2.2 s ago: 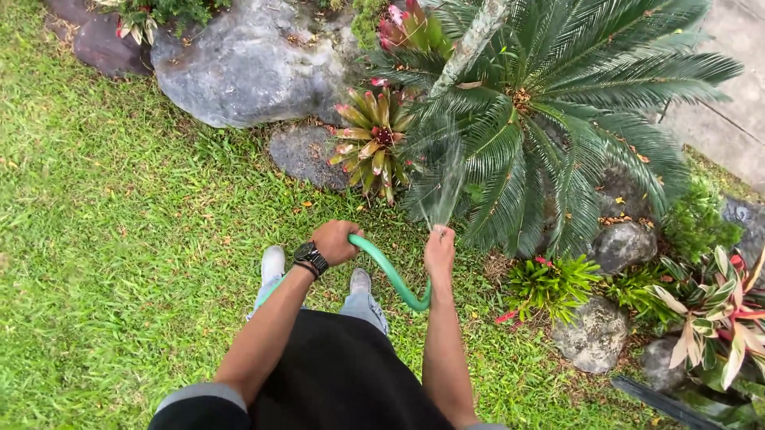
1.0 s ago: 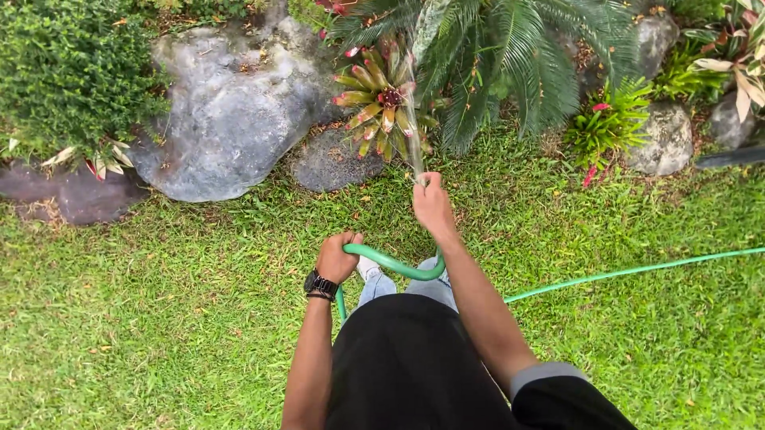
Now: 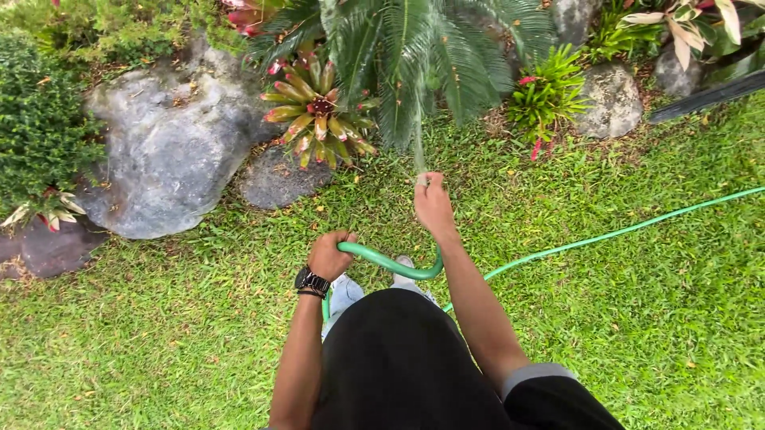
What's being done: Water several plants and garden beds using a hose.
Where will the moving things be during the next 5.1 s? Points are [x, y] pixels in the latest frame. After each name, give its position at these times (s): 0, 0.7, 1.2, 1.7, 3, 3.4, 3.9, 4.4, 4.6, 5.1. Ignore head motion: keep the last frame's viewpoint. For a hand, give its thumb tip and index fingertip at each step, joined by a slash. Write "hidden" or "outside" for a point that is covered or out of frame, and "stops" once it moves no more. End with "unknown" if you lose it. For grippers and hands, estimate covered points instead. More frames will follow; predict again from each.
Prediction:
green garden hose: [394, 266] [433, 233] [436, 222] [419, 216] [458, 236] [498, 271] [501, 282] [492, 284] [489, 290] [488, 306]
left hand: [356, 236]/[346, 250] [394, 203]/[384, 219] [406, 184]/[394, 199] [392, 175]/[383, 185] [440, 198]/[429, 210] [487, 239]/[473, 249] [486, 254]/[477, 264] [466, 270]/[456, 287] [462, 285]/[455, 299] [455, 306]/[453, 324]
right hand: [422, 182]/[430, 177] [451, 148]/[448, 147] [455, 153]/[450, 155] [436, 153]/[434, 157] [483, 180]/[476, 185] [522, 214]/[517, 216] [521, 223]/[517, 228] [477, 207]/[473, 209] [456, 215]/[453, 217] [448, 222]/[446, 225]

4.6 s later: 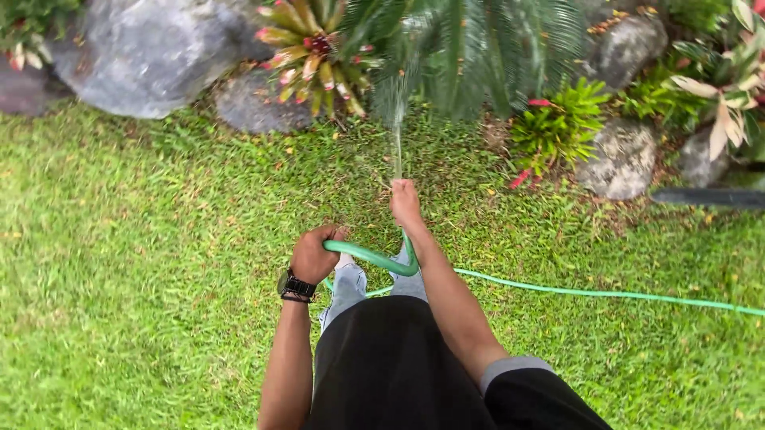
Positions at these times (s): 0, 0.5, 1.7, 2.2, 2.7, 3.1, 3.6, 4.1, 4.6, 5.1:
green garden hose: [378, 259] [364, 269] [377, 272] [370, 266] [356, 268] [360, 270] [363, 268] [375, 263] [398, 269] [436, 258]
left hand: [344, 233]/[333, 244] [328, 249]/[319, 265] [342, 251]/[334, 264] [340, 244]/[328, 258] [321, 247]/[311, 262] [323, 250]/[311, 266] [331, 246]/[323, 260] [345, 240]/[335, 252] [377, 239]/[365, 249] [416, 226]/[403, 236]
right hand: [395, 181]/[393, 184] [374, 176]/[373, 180] [378, 196]/[381, 199] [358, 202]/[360, 208] [344, 203]/[347, 206] [365, 207]/[369, 214] [368, 194]/[370, 197] [384, 181]/[384, 181] [438, 184]/[441, 181] [482, 171]/[480, 166]

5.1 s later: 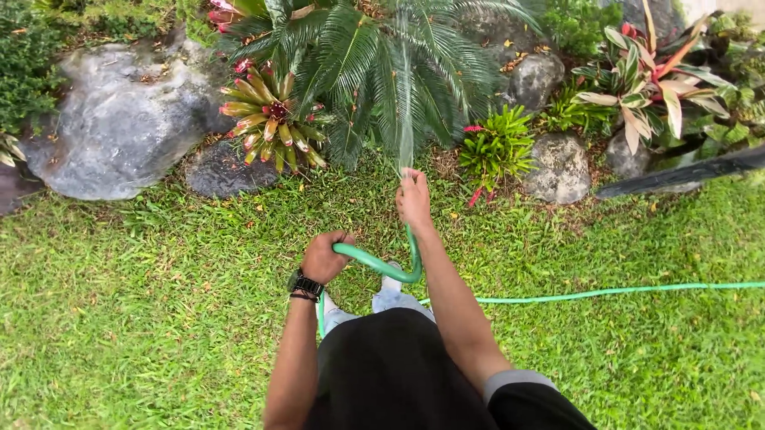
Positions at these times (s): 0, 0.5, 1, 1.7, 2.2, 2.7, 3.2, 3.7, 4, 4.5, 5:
green garden hose: [380, 265] [397, 244] [373, 223] [343, 211] [328, 211] [327, 211] [346, 233] [389, 268] [386, 276] [389, 283] [384, 278]
left hand: [353, 239]/[344, 251] [374, 216]/[366, 230] [348, 193]/[338, 206] [318, 177]/[304, 193] [306, 174]/[290, 190] [308, 174]/[294, 187] [336, 193]/[318, 199] [392, 229]/[380, 228] [392, 237]/[374, 239] [395, 248]/[375, 250] [389, 243]/[370, 248]
right hand: [404, 178]/[401, 174] [411, 163]/[406, 163] [388, 151]/[384, 150] [361, 141]/[359, 138] [346, 149]/[344, 144] [352, 147]/[351, 141] [370, 184]/[370, 179] [418, 243]/[415, 245] [407, 236]/[404, 238] [432, 237]/[430, 238] [438, 237]/[434, 239]

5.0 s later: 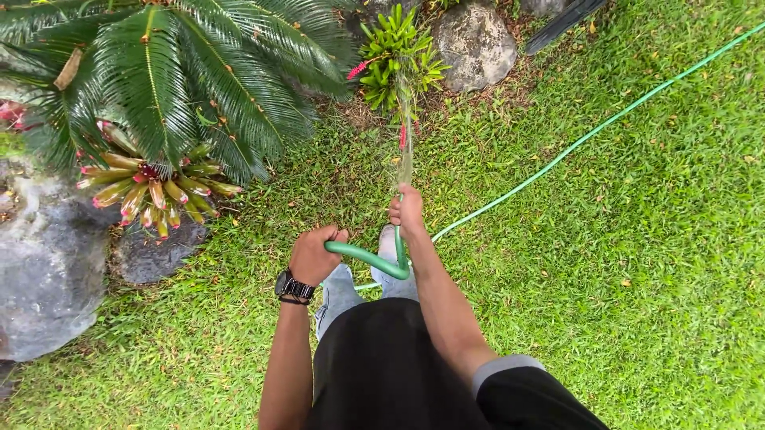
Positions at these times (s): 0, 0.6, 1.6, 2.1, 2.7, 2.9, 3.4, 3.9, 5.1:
green garden hose: [371, 258] [355, 251] [340, 237] [335, 233] [333, 230] [329, 238] [332, 243] stops
left hand: [347, 232]/[333, 247] [320, 235]/[310, 245] [280, 249]/[281, 250] [279, 235]/[281, 251] [278, 238]/[279, 244] [276, 237]/[278, 249] [290, 236]/[293, 254] [295, 237]/[296, 256] [293, 243]/[294, 262]
right hand: [402, 185]/[401, 190] [328, 204]/[331, 209] [304, 221]/[299, 229] [302, 219]/[301, 236] [284, 207]/[280, 210] [280, 204]/[276, 207] [296, 183]/[287, 180] [297, 177]/[291, 173] [296, 190]/[296, 188]

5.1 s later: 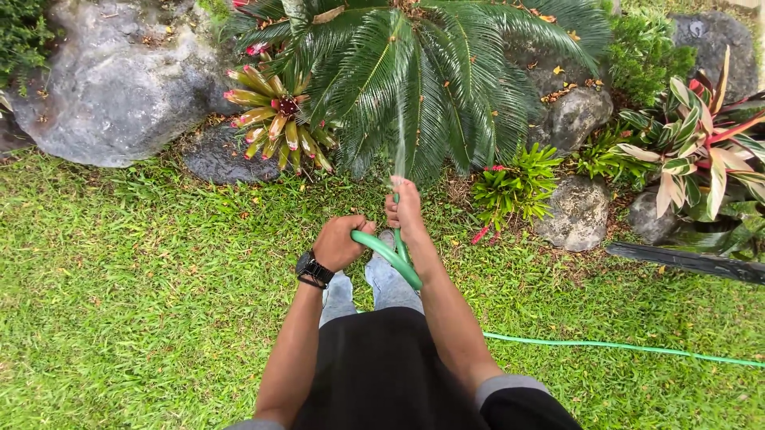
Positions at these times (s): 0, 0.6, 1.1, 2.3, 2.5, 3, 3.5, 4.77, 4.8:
green garden hose: [390, 254] [352, 249] [311, 249] [292, 250] [295, 249] [300, 275] [305, 303] [344, 320] [343, 319]
left hand: [374, 225]/[359, 239] [323, 229]/[312, 245] [271, 231]/[263, 246] [257, 227]/[245, 244] [261, 225]/[248, 242] [272, 248]/[260, 257] [294, 276]/[276, 276] [351, 295]/[331, 291] [352, 295]/[332, 291]
right hand: [396, 185]/[394, 183] [336, 196]/[339, 200] [296, 196]/[301, 200] [283, 170]/[284, 169] [287, 172]/[287, 170] [343, 202]/[343, 204] [380, 262]/[376, 264] [425, 273]/[426, 270] [425, 274]/[426, 271]

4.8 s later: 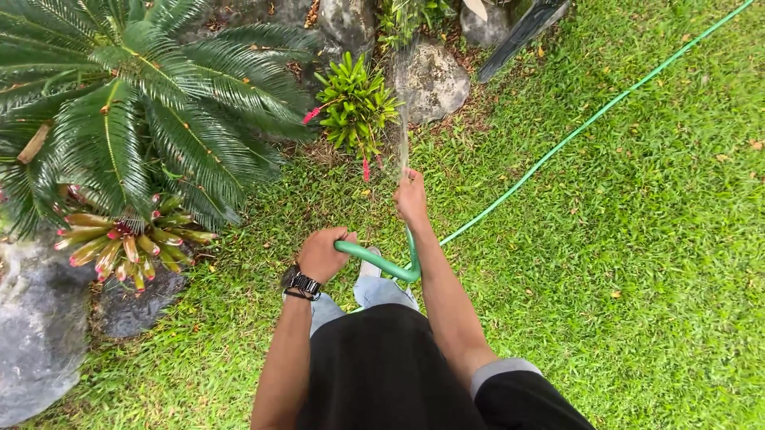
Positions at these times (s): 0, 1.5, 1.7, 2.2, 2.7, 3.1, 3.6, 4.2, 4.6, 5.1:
green garden hose: [380, 262] [379, 244] [379, 245] [370, 263] [355, 274] [350, 281] [417, 272] [646, 198] [680, 185] [702, 171]
left hand: [356, 236]/[341, 249] [331, 246]/[328, 254] [329, 244]/[325, 255] [324, 253]/[318, 264] [309, 264]/[303, 276] [314, 259]/[306, 272] [404, 235]/[387, 245] [668, 144]/[639, 152] [721, 130]/[694, 137] [737, 116]/[724, 118]
right hand: [403, 173]/[405, 171] [341, 187]/[340, 184] [339, 189]/[338, 184] [340, 204]/[339, 197] [315, 235]/[312, 228] [319, 218]/[316, 209] [434, 193]/[436, 186] [689, 134]/[683, 130] [699, 127]/[692, 123] [717, 114]/[705, 114]

